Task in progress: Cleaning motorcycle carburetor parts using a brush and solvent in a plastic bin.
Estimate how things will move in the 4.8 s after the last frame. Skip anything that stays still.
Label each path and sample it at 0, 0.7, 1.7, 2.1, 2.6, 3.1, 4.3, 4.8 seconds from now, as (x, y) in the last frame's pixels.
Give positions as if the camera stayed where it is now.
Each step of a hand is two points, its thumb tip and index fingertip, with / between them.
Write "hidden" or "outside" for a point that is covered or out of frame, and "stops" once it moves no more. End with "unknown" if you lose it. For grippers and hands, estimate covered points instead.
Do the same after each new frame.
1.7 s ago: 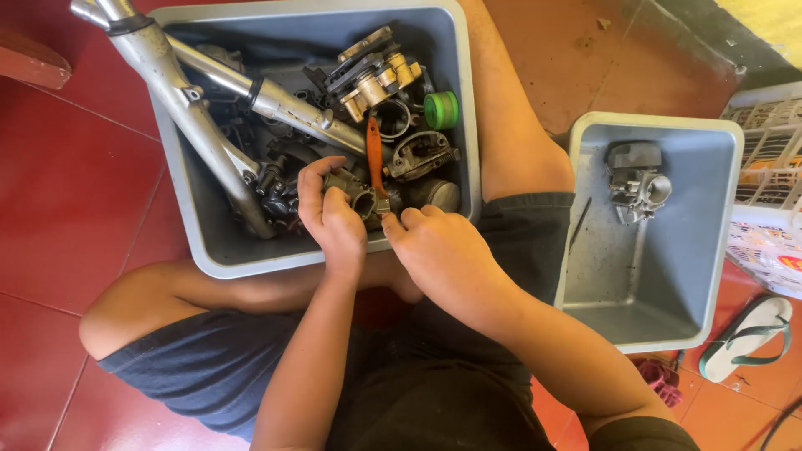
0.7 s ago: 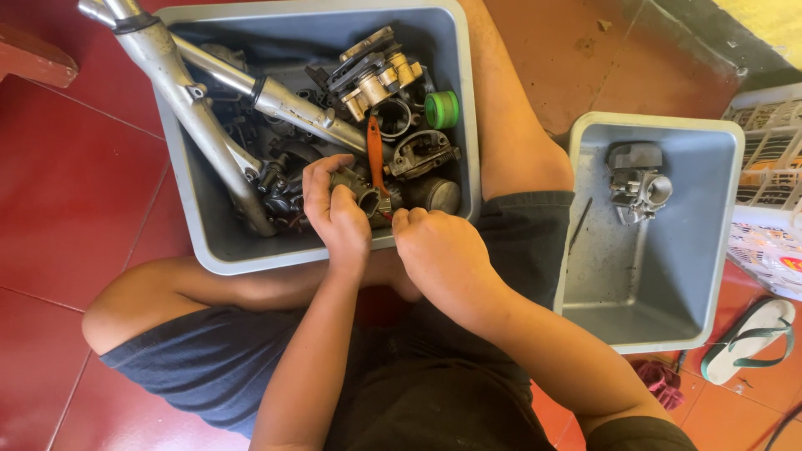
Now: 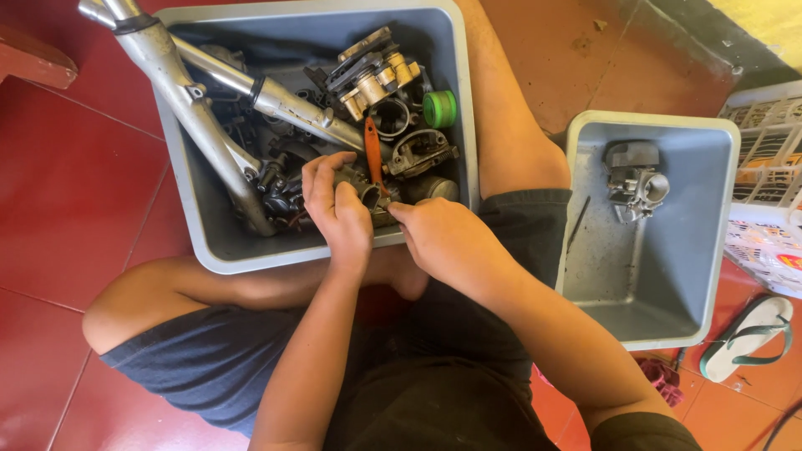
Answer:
grey metal carburetor body: (357, 189) (356, 188) (351, 189) (352, 190) (354, 189) (354, 189) (341, 192) (344, 192)
small red screwdriver: (392, 214) (396, 213) (387, 215) (386, 211) (389, 212) (393, 213) (427, 214) (404, 217)
left hand: (348, 193)/(357, 154) (348, 194)/(355, 156) (346, 194)/(350, 154) (349, 195)/(353, 156) (350, 194)/(356, 154) (351, 193)/(356, 154) (327, 193)/(325, 161) (332, 193)/(332, 160)
right hand: (409, 229)/(401, 225) (405, 220)/(402, 210) (391, 232)/(400, 215) (403, 216)/(409, 222) (402, 216)/(408, 222) (406, 217)/(422, 226) (426, 217)/(429, 211) (402, 220)/(400, 213)

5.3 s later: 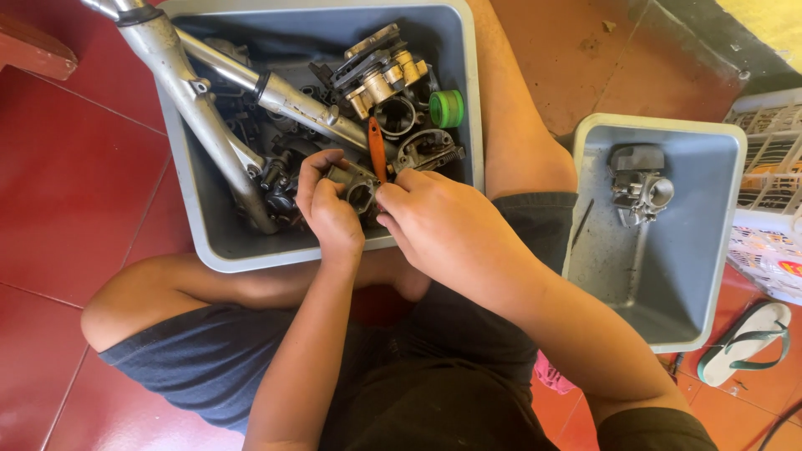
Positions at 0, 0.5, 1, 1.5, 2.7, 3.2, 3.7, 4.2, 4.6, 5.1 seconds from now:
grey metal carburetor body: (352, 187) (359, 185) (360, 185) (364, 186) (376, 179) (355, 182) (337, 184) (337, 172) (318, 179) (325, 180)
small red screwdriver: hidden hidden hidden hidden (428, 196) (419, 220) (390, 232) (381, 214) (416, 246) (386, 248)
left hand: (343, 187)/(345, 155) (351, 183)/(356, 153) (350, 185)/(358, 152) (353, 186)/(363, 151) (345, 161)/(347, 144) (310, 158)/(328, 148) (292, 161)/(315, 139) (294, 149)/(316, 134) (283, 149)/(319, 136) (287, 152)/(323, 137)
right hand: (392, 213)/(396, 213) (397, 213)/(413, 219) (395, 224)/(411, 228) (412, 215)/(418, 226) (436, 200)/(434, 199) (416, 227)/(414, 223) (393, 243)/(426, 256) (397, 234)/(390, 211) (410, 258)/(413, 237) (383, 261)/(385, 242)

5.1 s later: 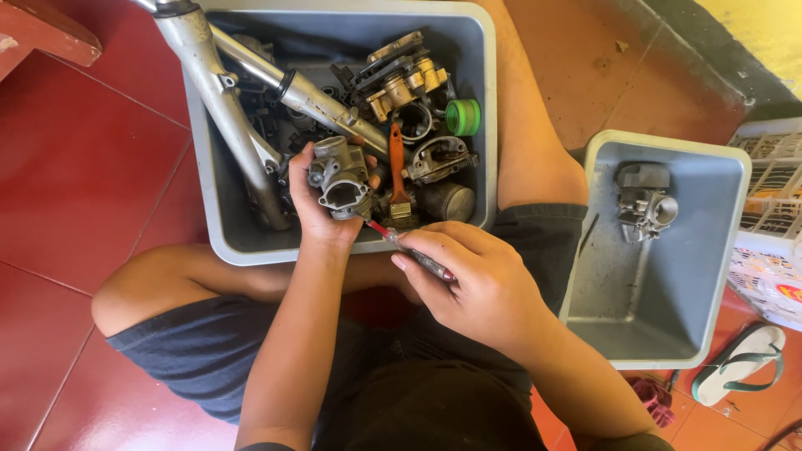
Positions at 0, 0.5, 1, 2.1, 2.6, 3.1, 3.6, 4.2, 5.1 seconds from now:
grey metal carburetor body: (341, 178) (346, 179) (352, 179) (370, 183) (373, 183) (372, 183) (375, 186) (372, 185) (380, 187)
small red screwdriver: (406, 247) (397, 247) (402, 237) (413, 222) (412, 223) (411, 223) (413, 227) (397, 219) (409, 225)
left hand: (306, 148)/(342, 135) (310, 152)/(346, 138) (314, 154)/(349, 141) (340, 154)/(352, 154) (345, 154)/(356, 156) (344, 155)/(355, 156) (346, 156)/(358, 156) (341, 158)/(353, 162) (353, 156)/(362, 157)
right hand: (402, 260)/(405, 241) (395, 262)/(395, 243) (403, 257)/(403, 242) (430, 227)/(420, 228) (424, 240)/(409, 228) (420, 237)/(405, 226) (416, 247)/(405, 228) (423, 234)/(400, 218) (422, 237)/(403, 224)

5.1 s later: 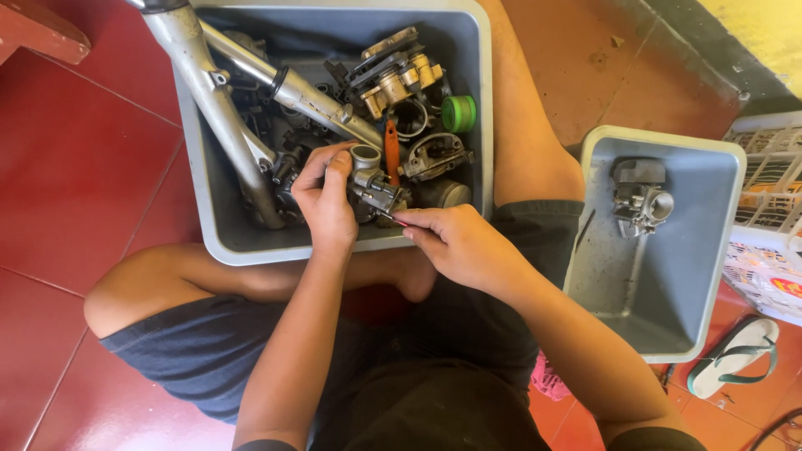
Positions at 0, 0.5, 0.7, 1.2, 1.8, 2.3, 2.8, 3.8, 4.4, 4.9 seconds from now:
grey metal carburetor body: (373, 185) (374, 187) (375, 188) (375, 185) (373, 185) (335, 183) (347, 189) (340, 190) (350, 193) (362, 195)
small red screwdriver: (402, 223) (395, 221) (404, 228) (415, 229) (397, 221) (455, 228) (414, 249) (401, 248) stops
left hand: (345, 155)/(355, 156) (345, 158)/(355, 157) (352, 158)/(361, 155) (349, 158)/(358, 151) (346, 156)/(353, 152) (293, 152)/(328, 142) (309, 163)/(347, 145) (304, 163)/(343, 146) (312, 169)/(337, 153) (323, 169)/(345, 164)
right hand: (415, 235)/(397, 222) (409, 235)/(394, 223) (414, 232)/(397, 230) (422, 227)/(403, 223) (407, 233)/(396, 226) (466, 244)/(446, 229) (423, 268)/(408, 250) (408, 263)/(394, 251) (408, 264)/(394, 250) (410, 252)/(398, 245)

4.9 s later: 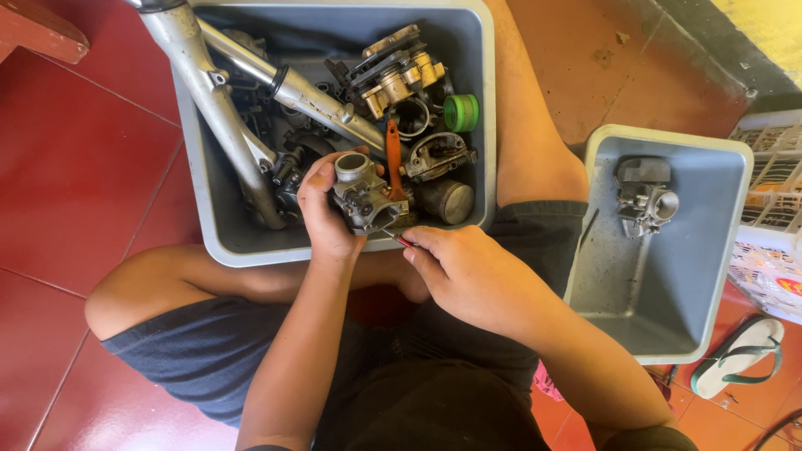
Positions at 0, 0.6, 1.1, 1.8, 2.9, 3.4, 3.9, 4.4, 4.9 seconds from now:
grey metal carburetor body: (365, 194) (372, 196) (374, 189) (355, 176) (361, 213) (349, 196) (360, 196) (368, 249) (326, 226)
small red screwdriver: (407, 243) (414, 238) (414, 229) (463, 221) (422, 212) (411, 199) (404, 200) (494, 255) (631, 337)
left hand: (325, 168)/(347, 163) (338, 171)/(356, 161) (343, 164)/(356, 160) (315, 144)/(337, 144) (324, 180)/(360, 172) (309, 171)/(331, 162) (322, 169)/(340, 165) (324, 205)/(365, 195) (286, 201)/(306, 193)
right hand: (413, 252)/(401, 245) (417, 246)/(405, 238) (415, 244)/(406, 223) (464, 234)/(454, 220) (416, 215)/(409, 195) (407, 196)/(403, 179) (409, 203)/(410, 180) (451, 222)/(442, 205) (431, 219)/(426, 192)

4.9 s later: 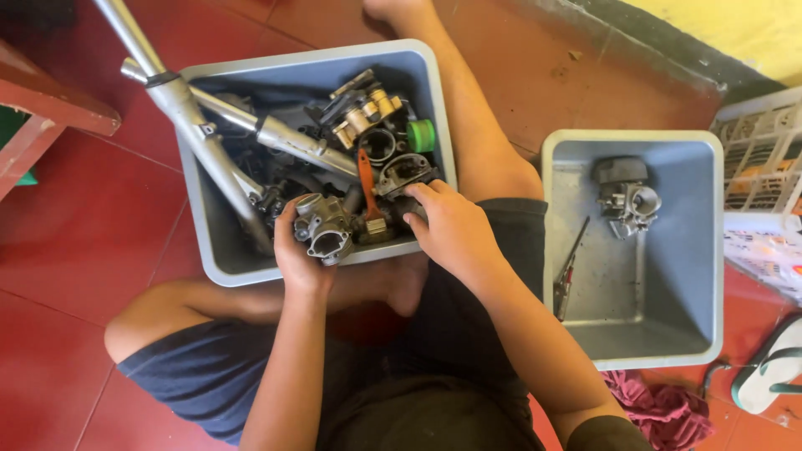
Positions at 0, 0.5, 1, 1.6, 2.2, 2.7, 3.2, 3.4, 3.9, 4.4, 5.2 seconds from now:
grey metal carburetor body: (323, 227) (330, 227) (320, 224) (325, 220) (327, 225) (328, 237) (329, 236) (331, 234) (334, 238) (339, 240) (346, 236)
orange-handled paintbrush: (368, 194) (368, 194) (368, 194) (371, 194) (429, 198) (358, 264) (381, 227) (375, 220) (371, 259) (407, 210) (394, 227)
left hand: (289, 205)/(306, 200) (298, 201)/(314, 194) (295, 198)/(308, 200) (299, 193)/(324, 192) (287, 180)/(347, 200) (324, 197)/(359, 216) (325, 188)/(358, 219) (326, 191)/(357, 219) (329, 193)/(356, 222) (333, 190)/(365, 218) (326, 190)/(343, 208)
right hand: (413, 220)/(409, 198) (377, 236)/(376, 208) (380, 242)/(377, 225) (375, 238)/(379, 224) (403, 213)/(416, 191) (352, 267)/(354, 249) (374, 229)/(378, 223) (375, 217)/(383, 218) (361, 267)/(363, 250) (391, 215)/(394, 211) (379, 249)/(386, 248)

